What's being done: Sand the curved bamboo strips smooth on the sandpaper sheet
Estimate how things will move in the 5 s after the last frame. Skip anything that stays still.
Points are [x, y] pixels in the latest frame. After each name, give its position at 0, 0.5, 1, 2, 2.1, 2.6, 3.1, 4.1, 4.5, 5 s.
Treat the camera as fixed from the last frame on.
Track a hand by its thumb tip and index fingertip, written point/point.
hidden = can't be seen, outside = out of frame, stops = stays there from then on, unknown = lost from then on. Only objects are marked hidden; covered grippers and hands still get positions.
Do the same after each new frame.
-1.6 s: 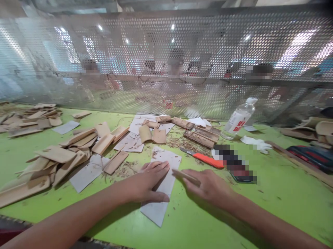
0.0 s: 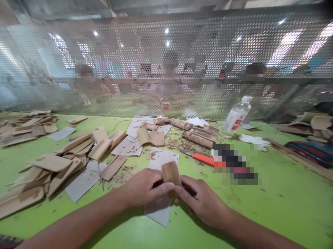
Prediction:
curved bamboo strip: [172, 178] [172, 179] [191, 156] [172, 190] [179, 176] [179, 175] [177, 185] [172, 195] [179, 178] [184, 172]
long grey sandpaper sheet: [161, 184] [161, 184] [162, 183] [160, 196] stops
left hand: [176, 186]/[159, 193] [176, 186]/[161, 194] [168, 185]/[165, 161] [169, 202]/[165, 163] [169, 202]/[165, 163] [168, 203]/[165, 164] [168, 205]/[165, 164] stops
right hand: [173, 189]/[173, 194] [173, 188]/[172, 193] [191, 161]/[186, 160] [181, 187]/[164, 177] [182, 184]/[165, 176] [182, 183]/[163, 175] [178, 189]/[168, 182] [181, 191]/[161, 180] [183, 190]/[161, 178] [180, 175]/[178, 178]

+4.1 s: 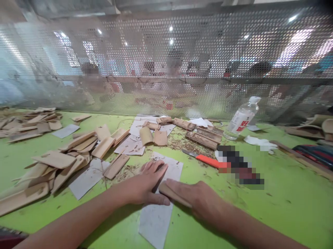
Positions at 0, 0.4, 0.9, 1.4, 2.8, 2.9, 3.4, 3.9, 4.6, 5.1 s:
curved bamboo strip: [175, 196] [182, 179] [187, 173] [178, 196] [187, 174] [187, 175] [191, 167] [194, 160] [197, 161] [196, 163]
long grey sandpaper sheet: [161, 197] [161, 196] [162, 196] [163, 188] [162, 201] [165, 210] [165, 225] [166, 230] [114, 191] [161, 203]
left hand: [170, 205]/[167, 164] [170, 206]/[168, 164] [172, 205]/[169, 166] [172, 193]/[169, 181] [162, 236]/[171, 217] [165, 242]/[173, 224] [181, 219]/[174, 185] outside/[183, 211] [103, 213]/[103, 185] outside/[176, 221]
right hand: [183, 192]/[164, 180] [186, 191]/[164, 178] [184, 175]/[182, 178] [179, 207]/[177, 219] [185, 175]/[179, 165] [184, 177]/[178, 166] unknown

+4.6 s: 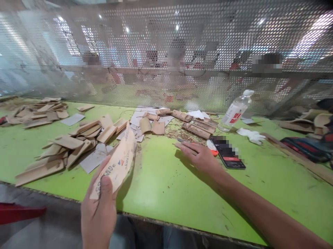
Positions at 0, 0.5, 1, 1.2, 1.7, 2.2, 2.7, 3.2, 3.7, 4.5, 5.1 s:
curved bamboo strip: [187, 147] [187, 148] [179, 157] [178, 160] [179, 163] [178, 168] [180, 168] [176, 170] [182, 155] [178, 159] [173, 169]
long grey sandpaper sheet: [117, 165] [154, 177] [155, 188] [154, 187] [153, 182] [153, 183] stops
left hand: [109, 177]/[108, 159] [143, 210]/[165, 189] [170, 183]/[167, 153] [169, 180]/[167, 151] [168, 188]/[168, 153] [168, 188]/[168, 154] [168, 189]/[169, 153] [168, 189]/[169, 153] [168, 189]/[169, 152] [169, 187]/[168, 154] [168, 190]/[169, 155]
right hand: [182, 148]/[176, 144] [181, 148]/[177, 144] [175, 158]/[174, 150] [174, 161]/[173, 153] [176, 165]/[173, 156] [177, 168]/[174, 158] [178, 167]/[174, 159] [175, 168]/[172, 159] [177, 157]/[176, 148] [178, 157]/[175, 167] [173, 169]/[169, 160]

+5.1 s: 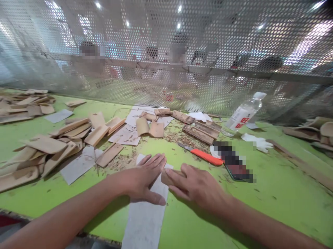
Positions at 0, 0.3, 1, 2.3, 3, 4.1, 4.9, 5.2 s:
curved bamboo strip: [172, 180] [173, 176] [179, 168] [184, 159] [180, 167] [172, 187] [182, 166] [178, 172]
long grey sandpaper sheet: [148, 201] [148, 200] [160, 202] [160, 200] [160, 201] [159, 199] [149, 196] [148, 195]
left hand: [167, 208]/[167, 162] [167, 207]/[169, 165] [159, 209]/[166, 161] [159, 208]/[166, 159] [159, 208]/[166, 160] [169, 202]/[166, 159] [162, 198]/[167, 161] [164, 195]/[166, 160]
right hand: [173, 181]/[168, 168] [175, 181]/[167, 170] [176, 171]/[172, 158] [183, 152]/[184, 163] [179, 165]/[173, 164] [175, 182]/[164, 167] [180, 168]/[174, 157] [179, 171]/[171, 159]

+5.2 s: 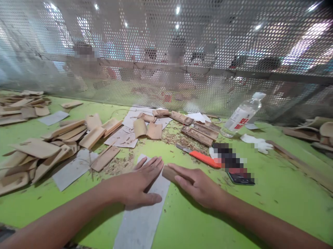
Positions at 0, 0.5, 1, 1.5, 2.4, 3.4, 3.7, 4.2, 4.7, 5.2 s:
curved bamboo strip: [176, 176] [181, 166] [180, 176] [178, 181] [175, 179] [169, 182] [171, 184] [173, 188] [165, 178] [179, 204]
long grey sandpaper sheet: [145, 201] [136, 199] [135, 192] [133, 193] [132, 181] [127, 182] [128, 182] stops
left hand: [162, 201]/[164, 163] [158, 201]/[169, 169] [167, 190]/[164, 161] [166, 186]/[165, 162] [163, 182]/[163, 161] [162, 185]/[161, 159] [162, 186]/[161, 158] unknown
right hand: [177, 175]/[169, 162] [179, 167]/[172, 155] [179, 178]/[169, 167] [178, 180]/[170, 165] [169, 182]/[173, 161] [166, 178]/[168, 160] [167, 179]/[168, 161] [167, 179]/[167, 163] [161, 175]/[159, 157] [172, 190]/[169, 173]

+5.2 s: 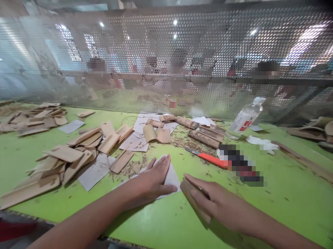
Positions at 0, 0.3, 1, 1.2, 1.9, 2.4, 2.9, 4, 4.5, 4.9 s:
curved bamboo strip: [195, 200] [191, 177] [189, 182] [187, 177] [185, 180] [188, 172] [178, 178] [177, 182] [177, 180] [185, 166]
left hand: [177, 191]/[171, 157] [179, 172]/[183, 163] [182, 177]/[171, 181] [181, 170]/[171, 178] [171, 153]/[167, 172] [178, 198]/[180, 167] [175, 191]/[170, 159] [175, 194]/[171, 159] [175, 197]/[171, 160] [174, 189]/[170, 158]
right hand: [188, 187]/[182, 173] [186, 170]/[188, 182] [191, 170]/[197, 208] [192, 174]/[190, 202] [189, 176]/[192, 207] [194, 171]/[184, 181] [186, 186]/[175, 170] [180, 180]/[172, 169] [179, 178]/[172, 167] [182, 173]/[178, 159]

